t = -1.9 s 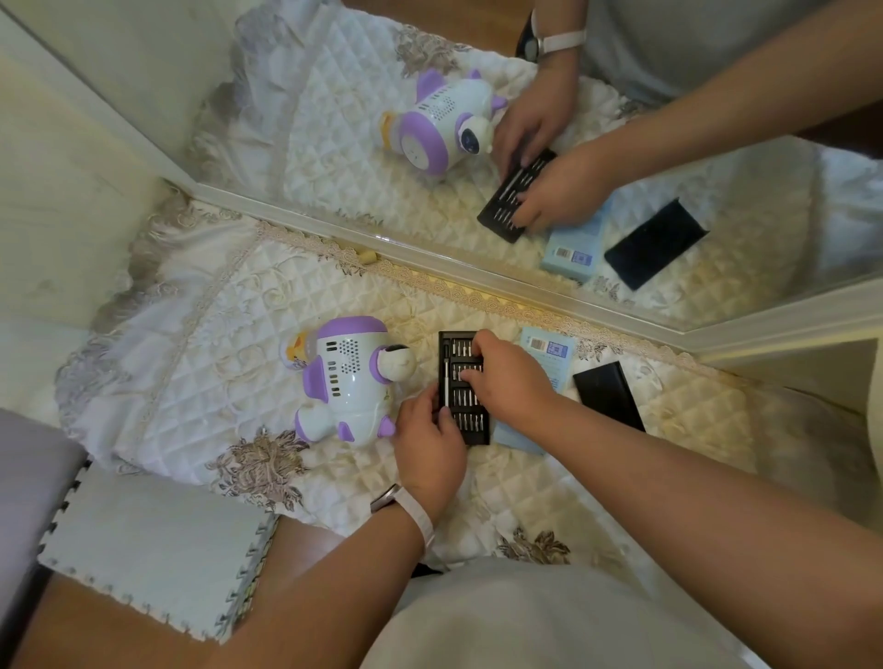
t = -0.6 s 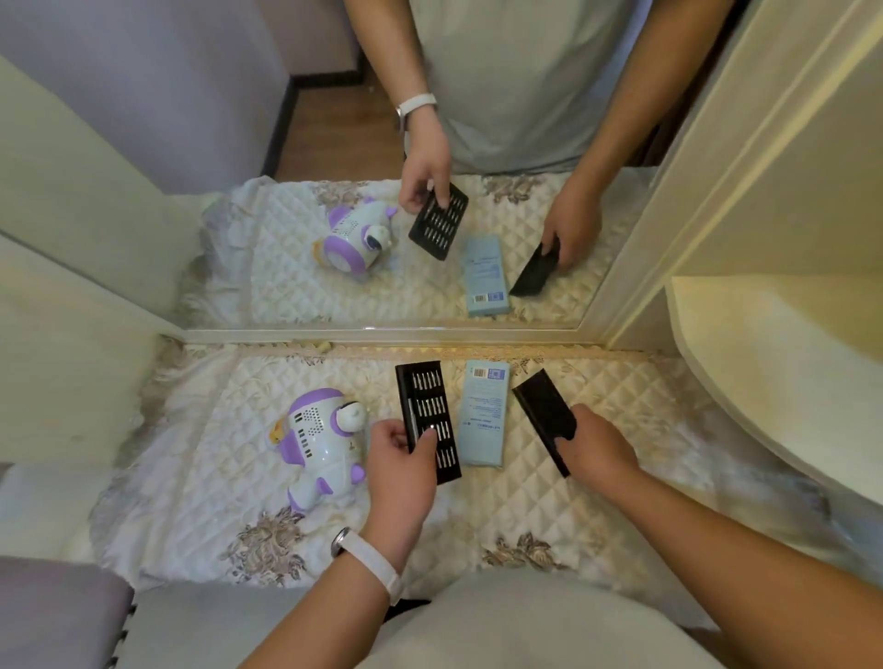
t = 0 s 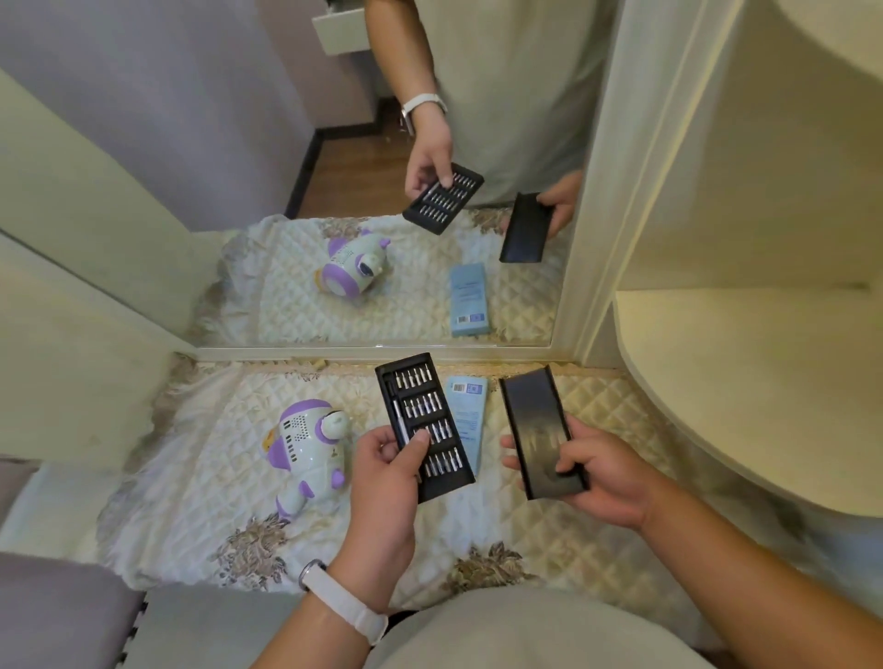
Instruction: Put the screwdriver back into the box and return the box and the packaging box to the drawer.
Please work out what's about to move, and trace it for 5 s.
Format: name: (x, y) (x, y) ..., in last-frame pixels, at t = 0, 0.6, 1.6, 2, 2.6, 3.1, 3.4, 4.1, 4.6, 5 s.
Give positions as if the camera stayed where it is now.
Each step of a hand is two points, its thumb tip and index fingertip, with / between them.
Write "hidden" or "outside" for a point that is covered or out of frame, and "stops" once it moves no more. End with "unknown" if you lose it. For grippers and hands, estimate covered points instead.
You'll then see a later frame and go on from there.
black screwdriver bit tray: (425, 426) (439, 408) (423, 393) (427, 410) (436, 441) (427, 457) (400, 456) hidden hidden hidden
black screwdriver case sleeve: (542, 432) (548, 426) (521, 446) (508, 437) (531, 446) (511, 453) (480, 464) (407, 449) (356, 430) (349, 404)
left hand: (420, 435)/(410, 434) (428, 409)/(424, 415) (438, 404)/(421, 411) (420, 401)/(404, 388) (394, 418)/(392, 403) (419, 441)/(403, 431) (431, 455)/(410, 437) (391, 449)/(387, 423) (349, 431)/(344, 396) (344, 404)/(341, 371)
right hand: (555, 474)/(518, 414) (543, 417)/(521, 404) (519, 486)/(510, 425) (513, 474)/(501, 418) (557, 431)/(565, 422) (539, 429)/(546, 415) (511, 441)/(519, 421) (426, 464)/(440, 477) (427, 441)/(430, 449) (444, 439)/(484, 439)

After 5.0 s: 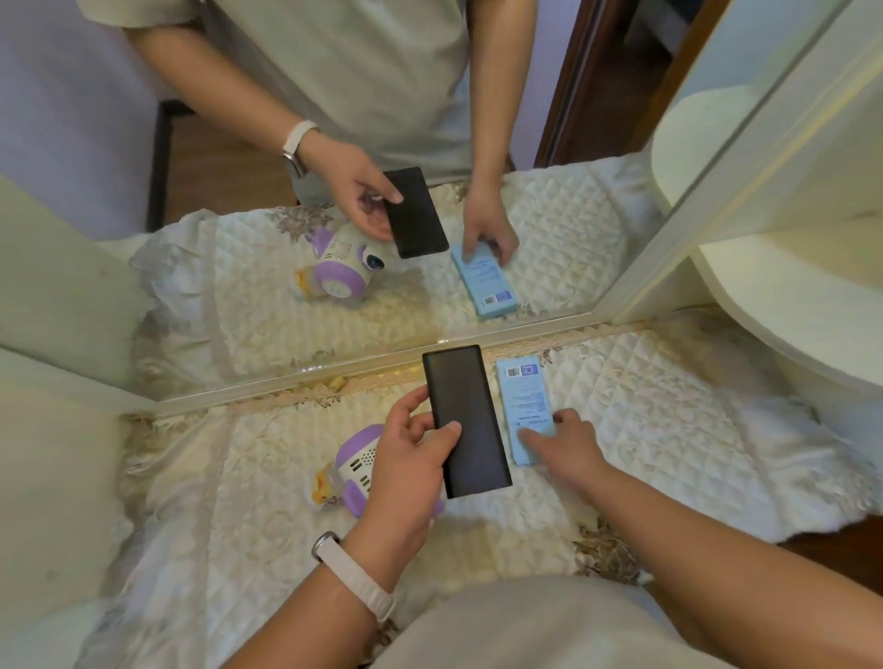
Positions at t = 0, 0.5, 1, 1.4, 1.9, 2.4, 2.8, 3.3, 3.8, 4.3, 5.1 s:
black screwdriver case sleeve: (466, 421) (427, 370) (690, 552) outside outside hidden hidden hidden hidden hidden hidden
light blue packaging box: (526, 408) (519, 405) (534, 417) (591, 410) (604, 530) outside hidden hidden hidden hidden hidden
left hand: (452, 423)/(435, 386) (450, 417)/(431, 383) (461, 452)/(438, 413) (522, 507)/(486, 472) outside outside unknown
right hand: (523, 430)/(552, 419) (522, 428)/(542, 425) (536, 444)/(542, 432) (585, 436)/(582, 417) (581, 532)/(573, 512) outside unknown

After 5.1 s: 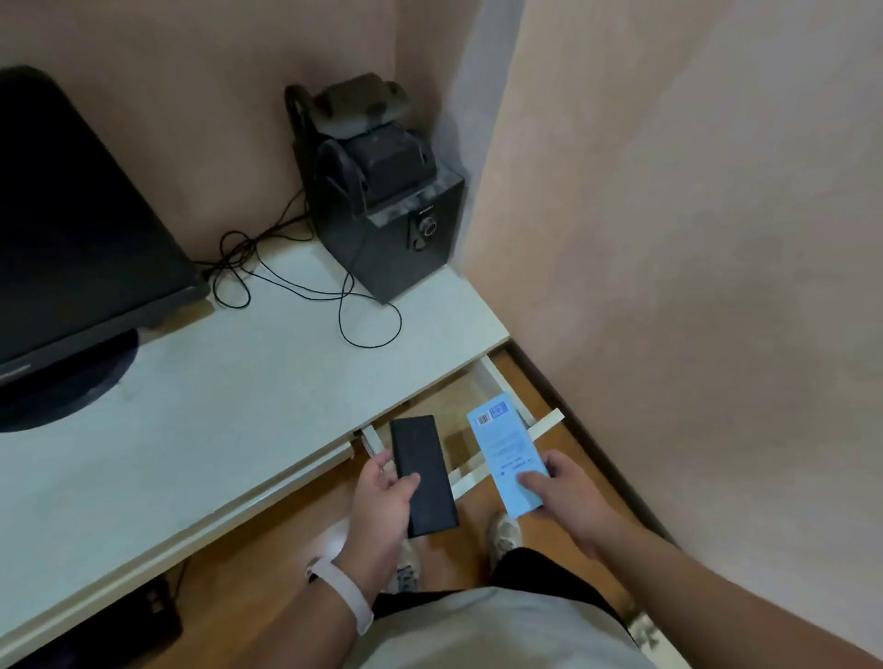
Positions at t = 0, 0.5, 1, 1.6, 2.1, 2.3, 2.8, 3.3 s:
black screwdriver case sleeve: (424, 473) (443, 382) (443, 365) (444, 370) (448, 364) (448, 364) (448, 364) hidden
light blue packaging box: (508, 454) (475, 366) (463, 366) (470, 368) (472, 359) (472, 359) (472, 359) hidden
small white desk drawer: (458, 430) (458, 430) (458, 430) (458, 430) (455, 432) (454, 432) (441, 414) (435, 397)
left hand: (413, 473)/(398, 450) (425, 444)/(410, 432) (421, 432)/(400, 416) (434, 457)/(421, 440) (453, 513)/(442, 504) (446, 508)/(438, 507) (406, 475)/(376, 474) (372, 429)/(352, 452)
right hand: (520, 470)/(525, 471) (480, 415)/(484, 414) (470, 418)/(468, 409) (489, 432)/(482, 416) (518, 451)/(503, 439) (521, 454)/(510, 442) (496, 406)/(509, 377) (481, 367)/(494, 353)

